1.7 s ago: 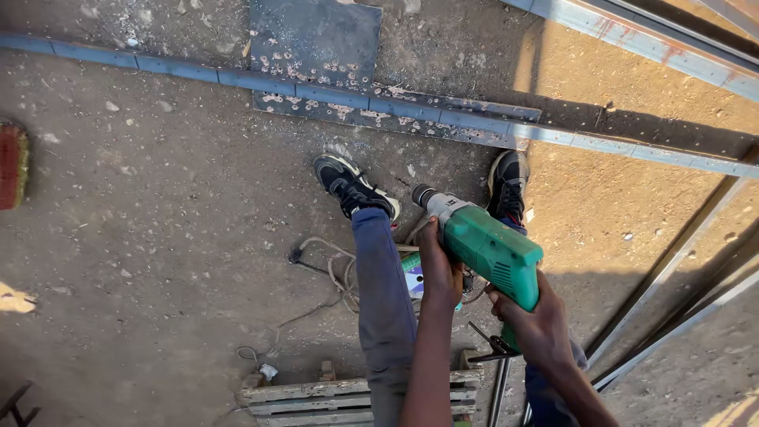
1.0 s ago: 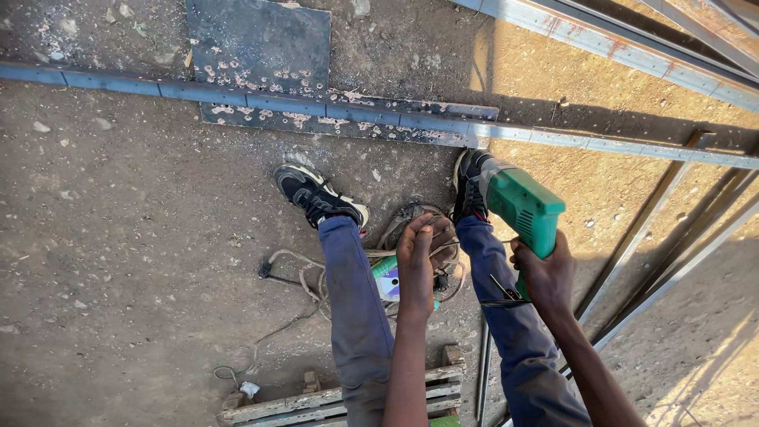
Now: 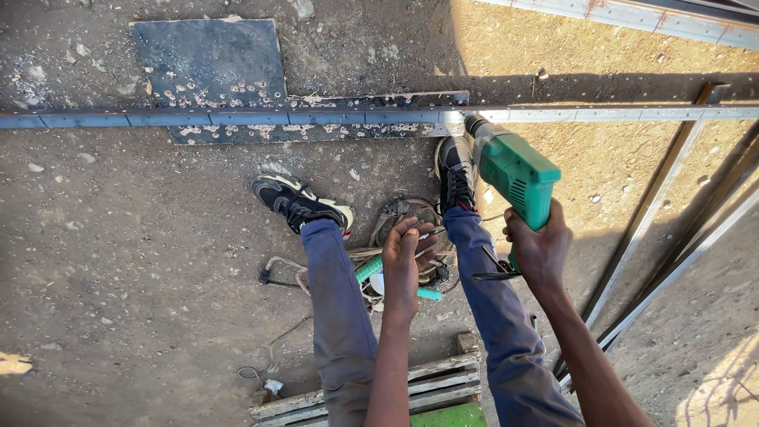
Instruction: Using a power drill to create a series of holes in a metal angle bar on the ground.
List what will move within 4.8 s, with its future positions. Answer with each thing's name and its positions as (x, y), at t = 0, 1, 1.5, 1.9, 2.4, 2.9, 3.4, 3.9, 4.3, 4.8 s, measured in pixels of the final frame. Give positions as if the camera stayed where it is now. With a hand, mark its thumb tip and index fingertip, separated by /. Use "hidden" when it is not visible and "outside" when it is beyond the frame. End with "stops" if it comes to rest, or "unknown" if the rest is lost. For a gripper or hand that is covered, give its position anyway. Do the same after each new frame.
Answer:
green corded power drill: (511, 170) (516, 164) (512, 162) (507, 159) (512, 147) (526, 136) (515, 143) (523, 147) stops
left hand: (413, 232)/(417, 221) (434, 212)/(434, 204) (452, 192)/(449, 184) (499, 138)/(495, 145) (481, 162)/(500, 166) (507, 113)/(519, 119) (498, 147)/(513, 149) (515, 151)/(529, 152) (520, 143)/(532, 146) (523, 148)/(539, 151)
right hand: (509, 212)/(527, 203) (519, 208)/(539, 198) (518, 212)/(539, 194) (496, 228)/(506, 195) (531, 215)/(529, 182) (526, 195)/(536, 161) (511, 208)/(516, 178) (524, 204)/(525, 182) (516, 214)/(527, 177) (514, 226)/(528, 182)

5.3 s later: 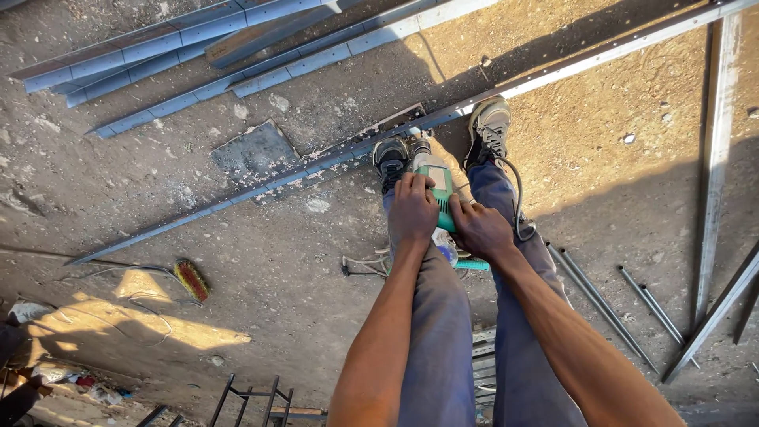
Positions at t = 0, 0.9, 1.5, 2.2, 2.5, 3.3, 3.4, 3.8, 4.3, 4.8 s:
left hand: (423, 192)/(430, 189) (425, 184)/(433, 184) (424, 185)/(430, 184) (426, 181)/(434, 179) (425, 170)/(436, 169) (415, 176)/(420, 166) (413, 181)/(419, 171) (421, 177)/(429, 169) (417, 179)/(429, 173) (422, 179)/(415, 170)
right hand: (456, 234)/(454, 195) (460, 229)/(458, 192) (461, 230)/(456, 191) (459, 226)/(458, 190) (457, 221)/(459, 187) (427, 228)/(442, 188) (429, 232)/(442, 190) (438, 231)/(449, 185) (440, 235)/(451, 189) (442, 236)/(448, 190)

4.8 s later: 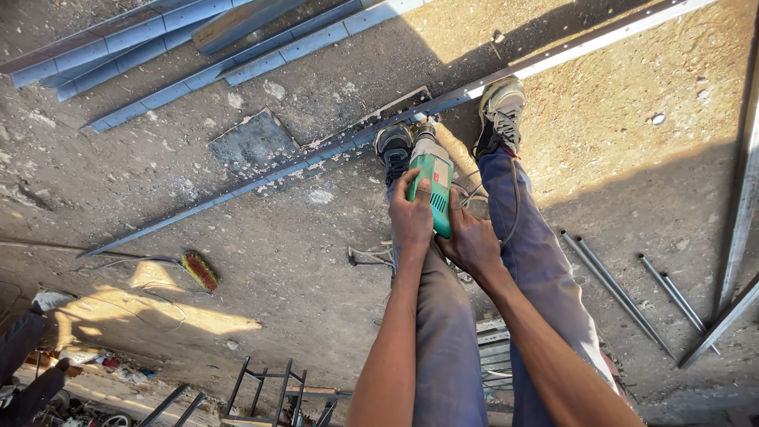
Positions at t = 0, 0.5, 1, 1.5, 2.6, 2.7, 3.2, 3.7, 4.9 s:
left hand: (422, 176)/(415, 166) (417, 175)/(415, 166) (416, 184)/(420, 173) (440, 188)/(447, 182) (436, 174)/(446, 173) (434, 174)/(444, 173) (437, 168)/(448, 168) (434, 169)/(446, 169) (427, 167)/(442, 166)
right hand: (446, 236)/(451, 187) (441, 235)/(450, 186) (447, 235)/(452, 189) (458, 235)/(459, 191) (463, 222)/(462, 180) (461, 224)/(459, 181) (465, 218)/(462, 177) stops

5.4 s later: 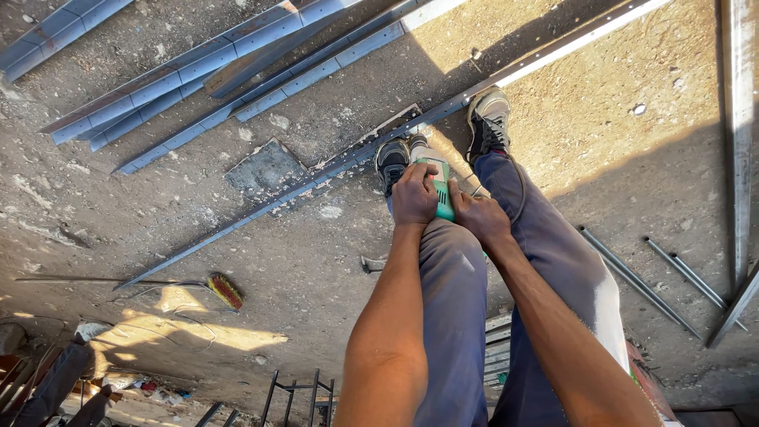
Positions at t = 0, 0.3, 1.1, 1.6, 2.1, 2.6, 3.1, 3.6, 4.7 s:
green corded power drill: (434, 178) (435, 178) (421, 231) (403, 213) (393, 207) (401, 197) (395, 196) (399, 201) (395, 203)
left hand: (421, 177)/(434, 174) (419, 179)/(432, 175) (413, 227)/(414, 218) (387, 218)/(392, 203) (382, 217)/(387, 205) (392, 201)/(399, 198) (378, 199)/(381, 191) (380, 206)/(386, 195) (373, 208)/(377, 200)
right hand: (463, 212)/(454, 180) (462, 212)/(456, 186) (450, 270)/(445, 227) (433, 248)/(429, 208) (422, 243)/(417, 206) (425, 237)/(425, 198) (413, 236)/(413, 194) (416, 240)/(419, 201) (417, 245)/(413, 204)

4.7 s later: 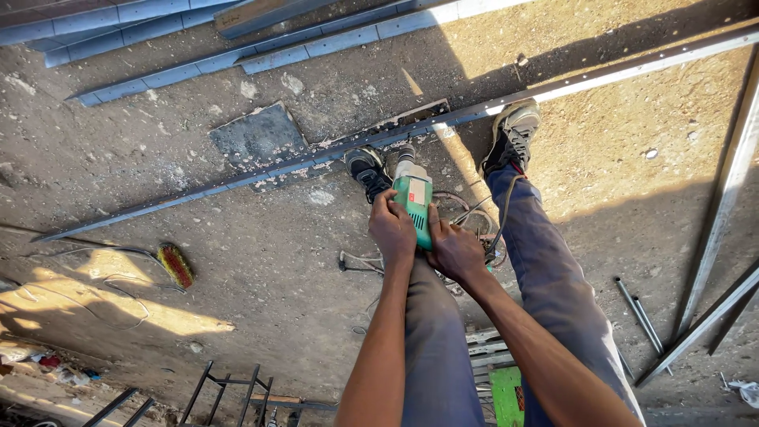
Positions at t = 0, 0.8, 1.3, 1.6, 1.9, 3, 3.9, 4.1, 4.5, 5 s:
left hand: (389, 200)/(395, 192) (400, 197)/(396, 200) (401, 199)/(396, 197) (402, 193)/(399, 190) (409, 188)/(413, 183) (404, 195)/(413, 193) (401, 204)/(411, 203) stops
right hand: (429, 248)/(432, 204) (433, 250)/(434, 206) (437, 250)/(439, 207) (439, 246)/(440, 202) (439, 239)/(442, 195) (442, 226)/(432, 197) (436, 234)/(429, 203) stops

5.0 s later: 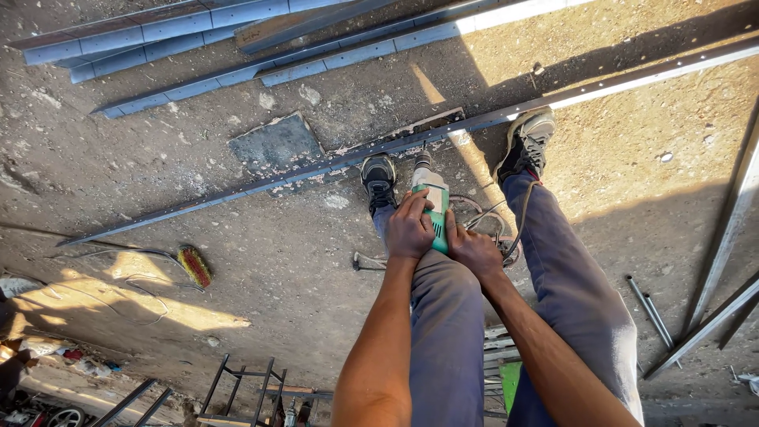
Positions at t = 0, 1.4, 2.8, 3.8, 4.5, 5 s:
green corded power drill: (432, 202) (430, 203) (428, 204) (412, 221) (393, 219) (391, 221)
left hand: (421, 212)/(431, 210) (421, 211)/(432, 209) (415, 212)/(427, 208) (391, 219)/(396, 209) (371, 217)/(379, 208) (370, 221)/(379, 212)
right hand: (455, 243)/(451, 210) (457, 242)/(451, 210) (462, 236)/(448, 211) (427, 266)/(430, 226) (406, 261)/(412, 223) (404, 264)/(410, 226)

